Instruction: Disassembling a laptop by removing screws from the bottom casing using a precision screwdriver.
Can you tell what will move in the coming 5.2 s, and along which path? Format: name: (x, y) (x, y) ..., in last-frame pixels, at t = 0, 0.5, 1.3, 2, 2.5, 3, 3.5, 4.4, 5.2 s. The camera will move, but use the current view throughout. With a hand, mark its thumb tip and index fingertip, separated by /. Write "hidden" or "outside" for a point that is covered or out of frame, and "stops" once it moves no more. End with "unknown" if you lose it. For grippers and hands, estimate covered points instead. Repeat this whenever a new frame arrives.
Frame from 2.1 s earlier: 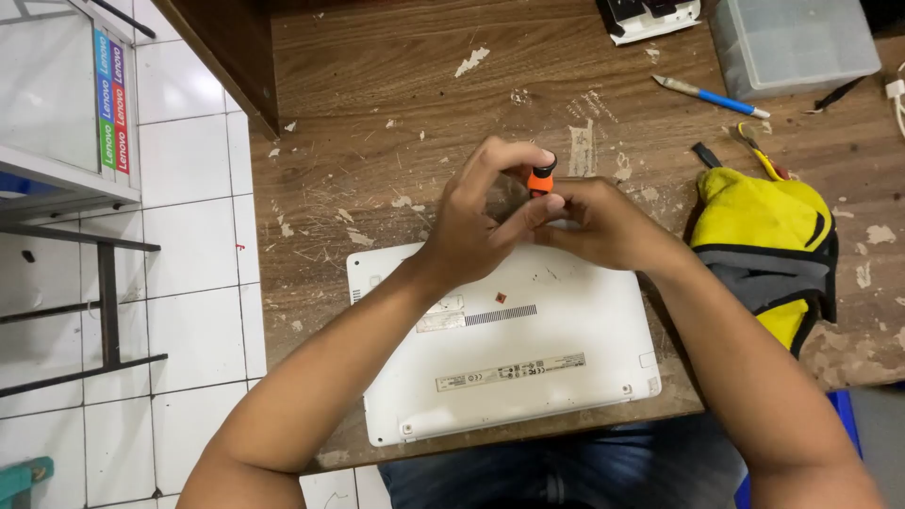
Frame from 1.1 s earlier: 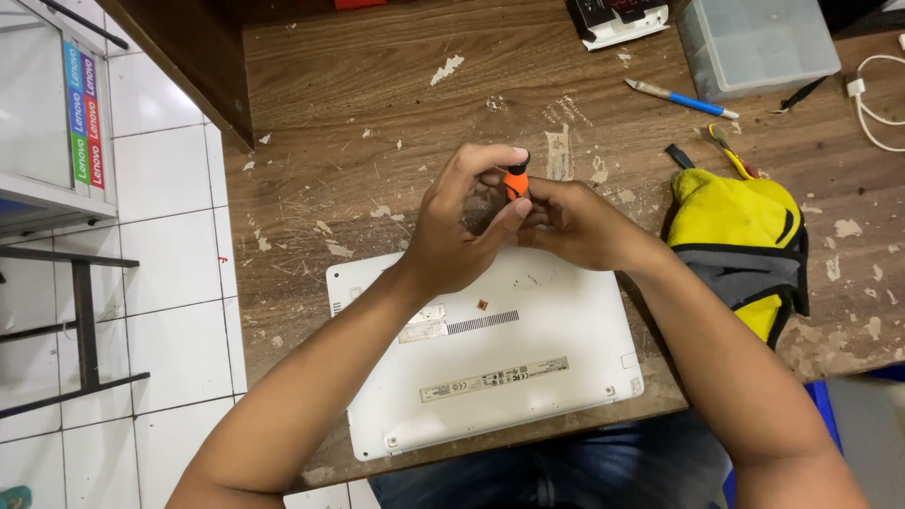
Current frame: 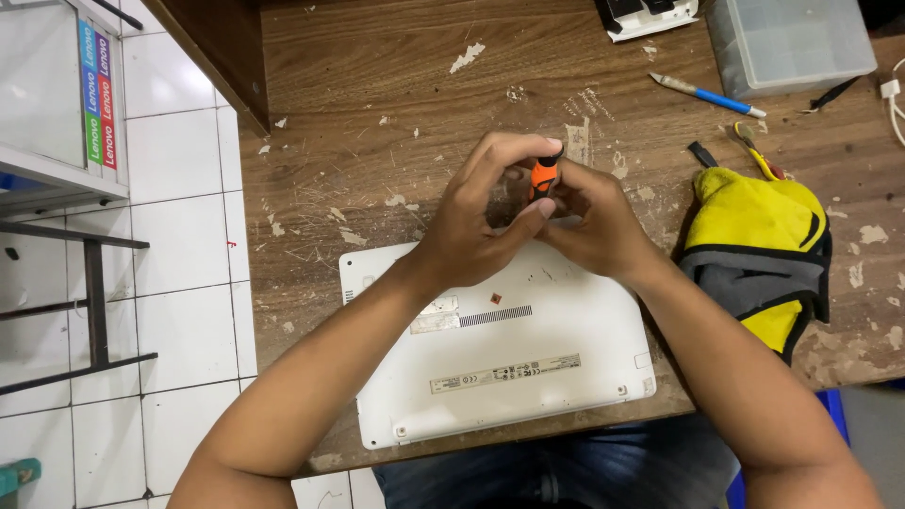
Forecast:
orange and black precision screwdriver: (543, 182) (542, 181) (533, 180) (527, 179) (526, 180) (525, 180) (528, 178) (539, 180) (536, 182)
left hand: (555, 200)/(556, 142) (554, 201)/(556, 138) (526, 184)/(544, 122) (523, 176)/(535, 141) (526, 173)/(534, 132) (522, 172)/(529, 136) (533, 178)/(531, 135) (535, 191)/(545, 136) (533, 188)/(544, 134)
right hand: (512, 218)/(521, 196) (535, 204)/(540, 179) (537, 191)/(505, 184) (530, 198)/(504, 206) (536, 202)/(512, 205) (532, 210)/(506, 183) (527, 219)/(519, 203) (517, 227)/(516, 202) (513, 229)/(518, 210)

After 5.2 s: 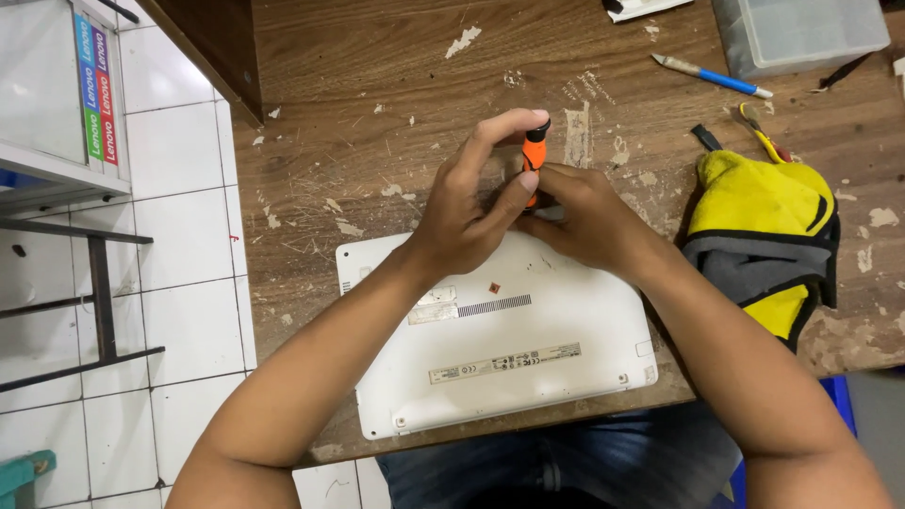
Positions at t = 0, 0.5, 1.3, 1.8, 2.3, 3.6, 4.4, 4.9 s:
left hand: (528, 174)/(539, 117) (547, 181)/(541, 134) (537, 170)/(553, 125) (538, 168)/(542, 121) (533, 167)/(537, 131) (538, 173)/(523, 132) (534, 170)/(531, 133) (528, 166)/(520, 133)

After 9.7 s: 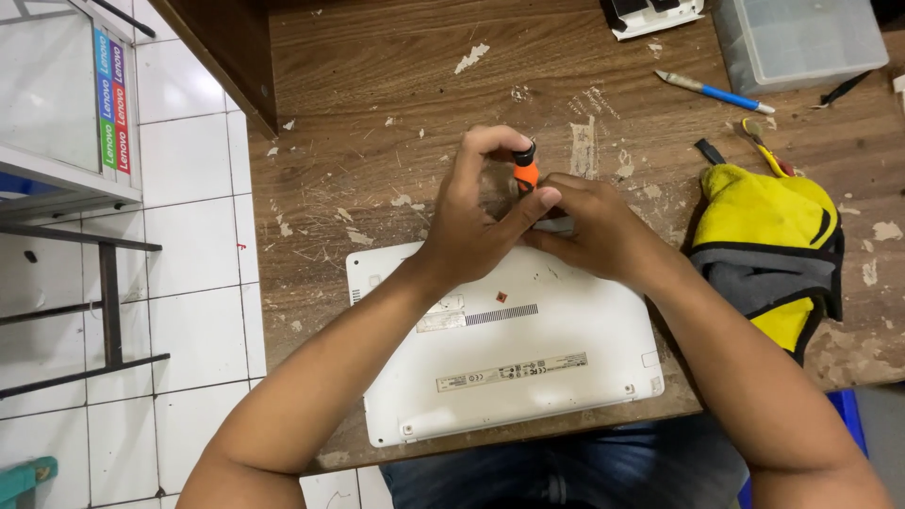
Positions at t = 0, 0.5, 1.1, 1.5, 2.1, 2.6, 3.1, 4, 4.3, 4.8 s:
left hand: (548, 190)/(520, 146) (527, 184)/(536, 134) (535, 185)/(542, 134) (532, 182)/(539, 136) (536, 186)/(543, 131) (536, 188)/(548, 138) (531, 182)/(543, 131) (545, 180)/(529, 142) (542, 177)/(546, 143) (550, 183)/(534, 144)
right hand: (517, 233)/(528, 215) (527, 240)/(514, 185) (526, 215)/(528, 186) (527, 215)/(522, 175) (537, 192)/(520, 183) (547, 189)/(524, 186) (535, 199)/(523, 171) (529, 209)/(529, 184) (541, 196)/(521, 182) (532, 203)/(529, 192)

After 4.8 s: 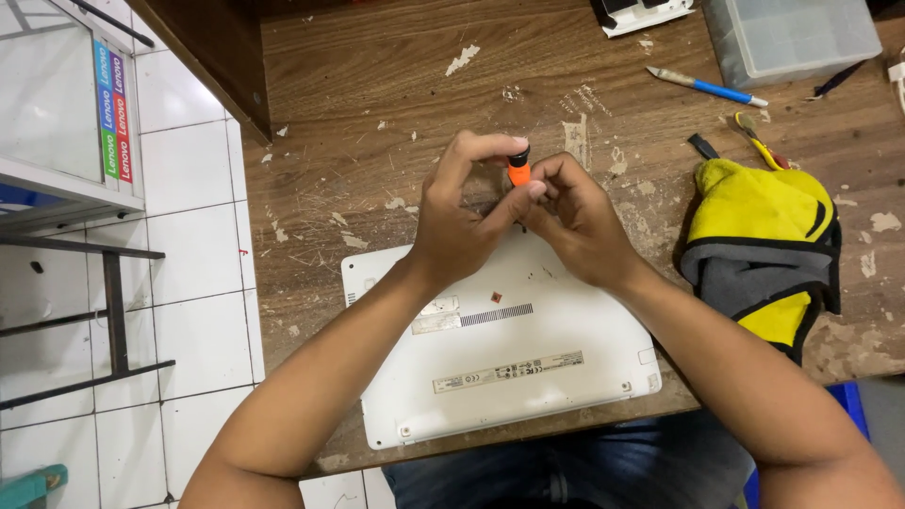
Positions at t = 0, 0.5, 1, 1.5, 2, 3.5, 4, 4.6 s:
left hand: (537, 182)/(520, 145) (532, 182)/(528, 142) (519, 179)/(526, 145) (532, 183)/(520, 148) (532, 179)/(512, 142) (517, 173)/(517, 130) stops
right hand: (522, 203)/(520, 192) (537, 189)/(519, 187) (531, 193)/(513, 196) (518, 203)/(504, 195) (514, 213)/(507, 184) (519, 209)/(502, 190) (529, 217)/(516, 200) (523, 217)/(518, 200)

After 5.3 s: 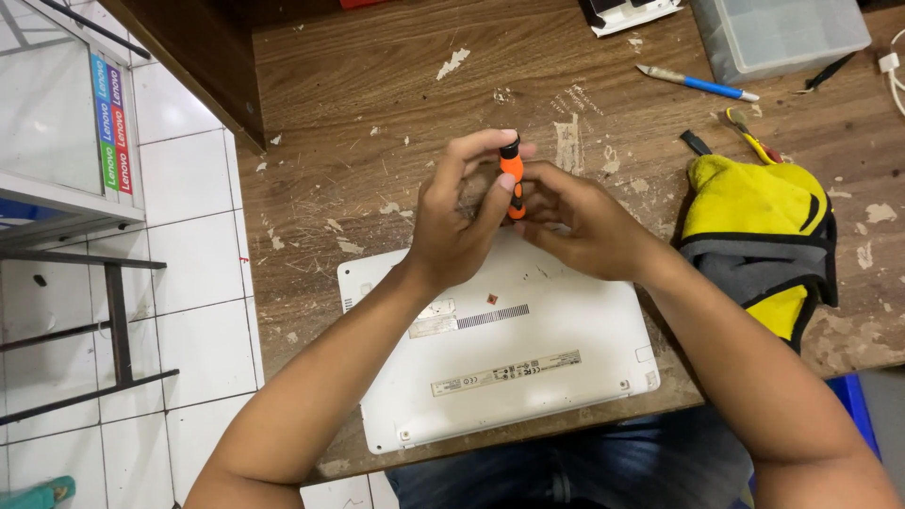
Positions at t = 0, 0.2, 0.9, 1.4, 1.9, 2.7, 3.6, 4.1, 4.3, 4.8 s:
left hand: (513, 177)/(514, 138) (525, 181)/(504, 140) (516, 178)/(520, 138) (518, 179)/(514, 140) (524, 181)/(508, 141) (514, 186)/(516, 133) (532, 192)/(514, 117) (529, 186)/(519, 168) (510, 175)/(531, 147) (512, 176)/(531, 150)
right hand: (515, 235)/(496, 182) (515, 227)/(504, 184) (515, 225)/(508, 186) (507, 225)/(505, 193) (512, 217)/(512, 188) (520, 194)/(492, 194) (517, 212)/(503, 178) (515, 213)/(510, 194) (519, 195)/(495, 195) (523, 192)/(498, 200)

